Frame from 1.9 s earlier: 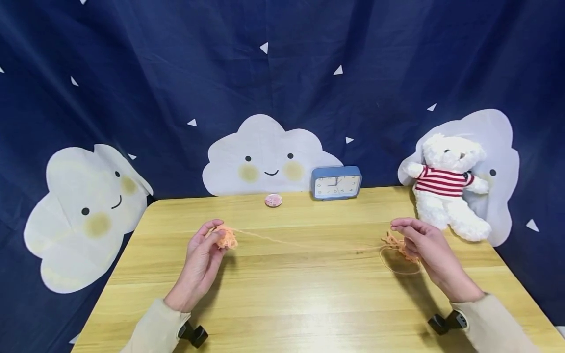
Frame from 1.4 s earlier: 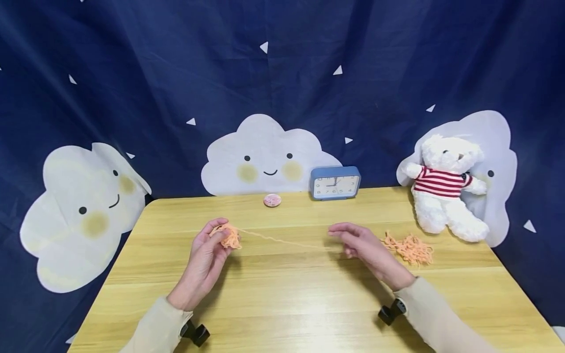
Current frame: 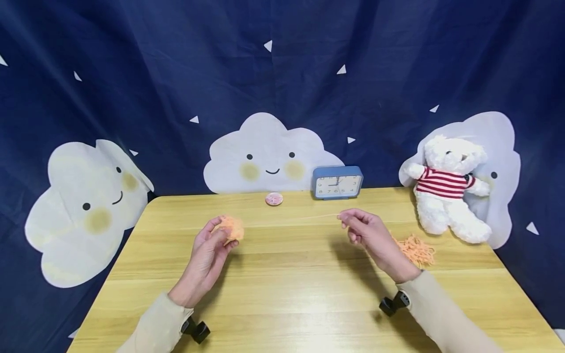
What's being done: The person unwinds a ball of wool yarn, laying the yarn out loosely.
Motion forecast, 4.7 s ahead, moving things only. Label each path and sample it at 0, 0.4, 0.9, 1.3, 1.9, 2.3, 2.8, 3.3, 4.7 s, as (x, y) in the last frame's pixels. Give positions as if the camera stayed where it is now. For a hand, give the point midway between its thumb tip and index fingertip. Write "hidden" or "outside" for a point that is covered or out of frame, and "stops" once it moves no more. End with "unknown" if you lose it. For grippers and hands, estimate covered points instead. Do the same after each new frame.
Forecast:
right hand: (339, 219) (364, 217) (395, 219) (427, 226) (459, 234) (436, 247) (428, 239) (382, 238) (308, 244)

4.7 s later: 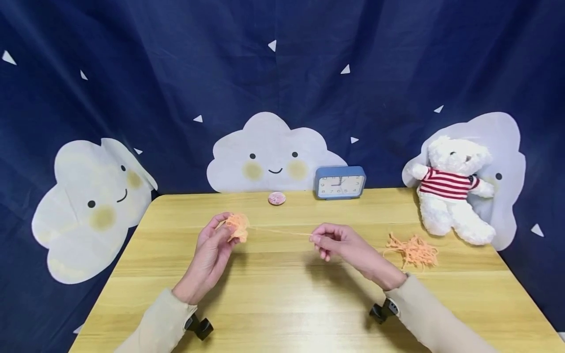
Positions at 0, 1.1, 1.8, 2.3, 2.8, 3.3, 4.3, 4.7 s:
peach wool yarn: (237, 226) (226, 233) (221, 225) (223, 223) (228, 221) (229, 221) (229, 222) (224, 220)
left hand: (230, 223) (221, 224) (215, 222) (218, 222) (222, 221) (224, 220) (223, 220) (218, 219)
right hand: (311, 244) (427, 232) (468, 240) (441, 248) (437, 241) (379, 237) (296, 251) (332, 240)

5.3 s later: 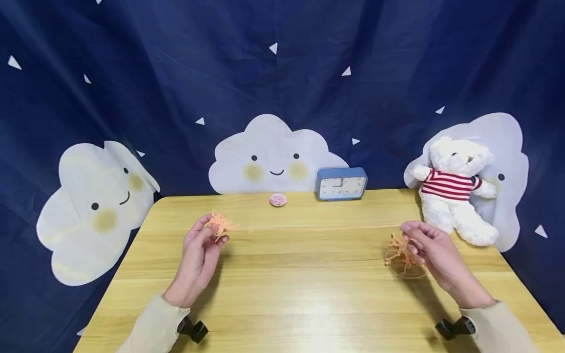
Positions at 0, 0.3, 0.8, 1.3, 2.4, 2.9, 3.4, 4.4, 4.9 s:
peach wool yarn: (220, 225) (218, 228) (212, 238) (213, 228) (224, 224) (229, 224) (232, 224) (231, 235) (229, 227)
left hand: (213, 222) (210, 224) (207, 224) (211, 224) (224, 223) (230, 223) (232, 223) (225, 223) (215, 223)
right hand: (403, 231) (435, 234) (470, 239) (457, 245) (367, 234) (311, 239) (290, 252) (384, 229) (432, 233)

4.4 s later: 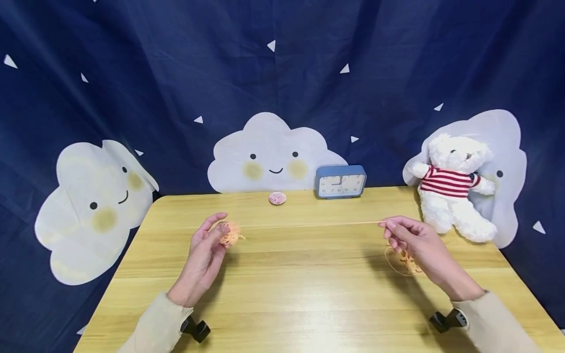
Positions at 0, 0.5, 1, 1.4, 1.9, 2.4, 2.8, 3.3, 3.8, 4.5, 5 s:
peach wool yarn: (230, 233) (229, 225) (219, 228) (227, 229) (234, 228) stops
left hand: (224, 221) (215, 222) (209, 223) (212, 223) (218, 221) stops
right hand: (383, 227) (430, 230) (473, 232) (457, 241) (441, 237) (372, 242) (326, 247) (335, 266) (345, 280) (350, 258) (321, 253)

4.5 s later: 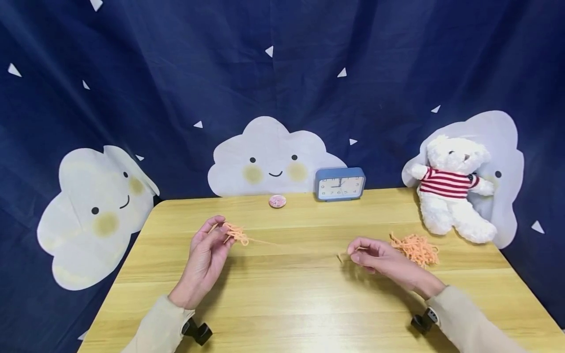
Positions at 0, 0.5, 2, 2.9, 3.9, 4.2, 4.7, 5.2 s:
peach wool yarn: (236, 233) (236, 232) (219, 232) (215, 226) (225, 226) stops
right hand: (350, 259) (321, 255) (447, 230) (464, 241) (343, 242) (311, 253) (330, 253) (376, 237)

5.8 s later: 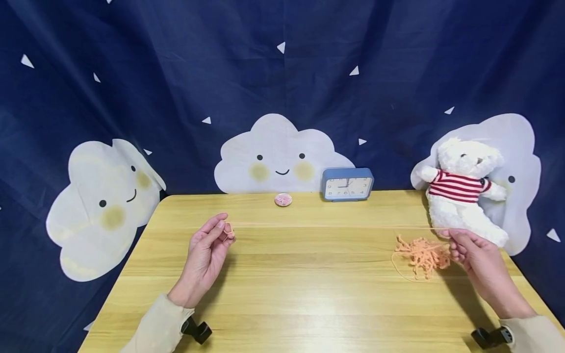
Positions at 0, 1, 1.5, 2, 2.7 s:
peach wool yarn: (230, 230) (427, 255) (423, 256) (423, 256) hidden
left hand: (222, 220) (221, 220) (249, 226) (321, 245) unknown
right hand: (449, 234) (458, 246) (454, 228) (410, 238) unknown

